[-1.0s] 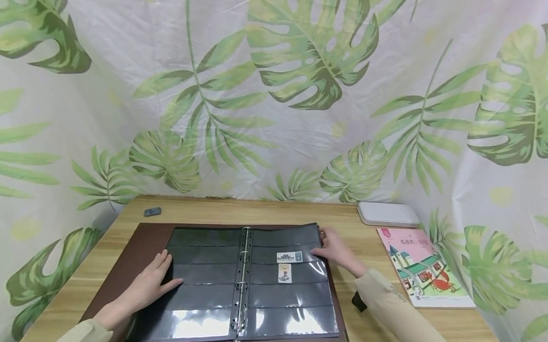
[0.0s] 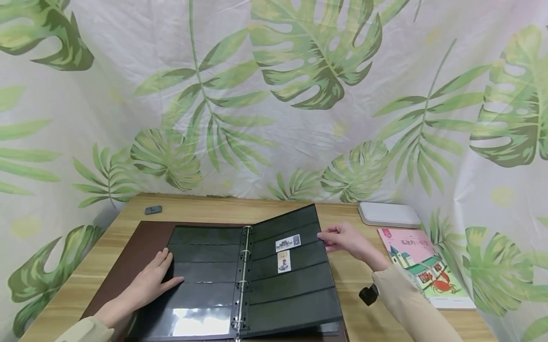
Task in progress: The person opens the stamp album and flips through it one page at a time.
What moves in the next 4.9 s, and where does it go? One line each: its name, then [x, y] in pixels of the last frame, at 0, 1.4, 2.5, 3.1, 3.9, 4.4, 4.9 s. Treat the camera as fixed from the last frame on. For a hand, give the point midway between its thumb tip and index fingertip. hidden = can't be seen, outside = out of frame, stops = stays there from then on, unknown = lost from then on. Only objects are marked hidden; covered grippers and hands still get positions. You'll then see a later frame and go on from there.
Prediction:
black album page with pale stamps: [289, 270] [269, 257] [215, 254] [193, 268] [196, 279] stops
left hand: [169, 266] [240, 218] [200, 200] [158, 227] [155, 246] [165, 257] [168, 266]
right hand: [307, 237] [262, 200] [278, 228] [295, 245] stops

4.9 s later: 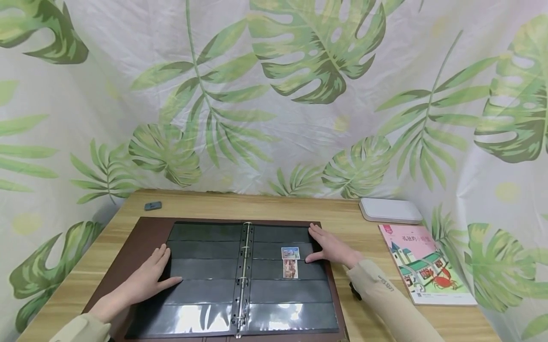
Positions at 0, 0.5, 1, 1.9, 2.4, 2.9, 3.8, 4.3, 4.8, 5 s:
black album page with blue and red stamps: [289, 278] [286, 277] [288, 278] [287, 280] [287, 280] [281, 277] hidden [267, 257] [260, 248] [242, 251]
right hand: [297, 242] [295, 242] [296, 243] [307, 234] [310, 250] [315, 241] [290, 211] [266, 200] [255, 206] [263, 217]

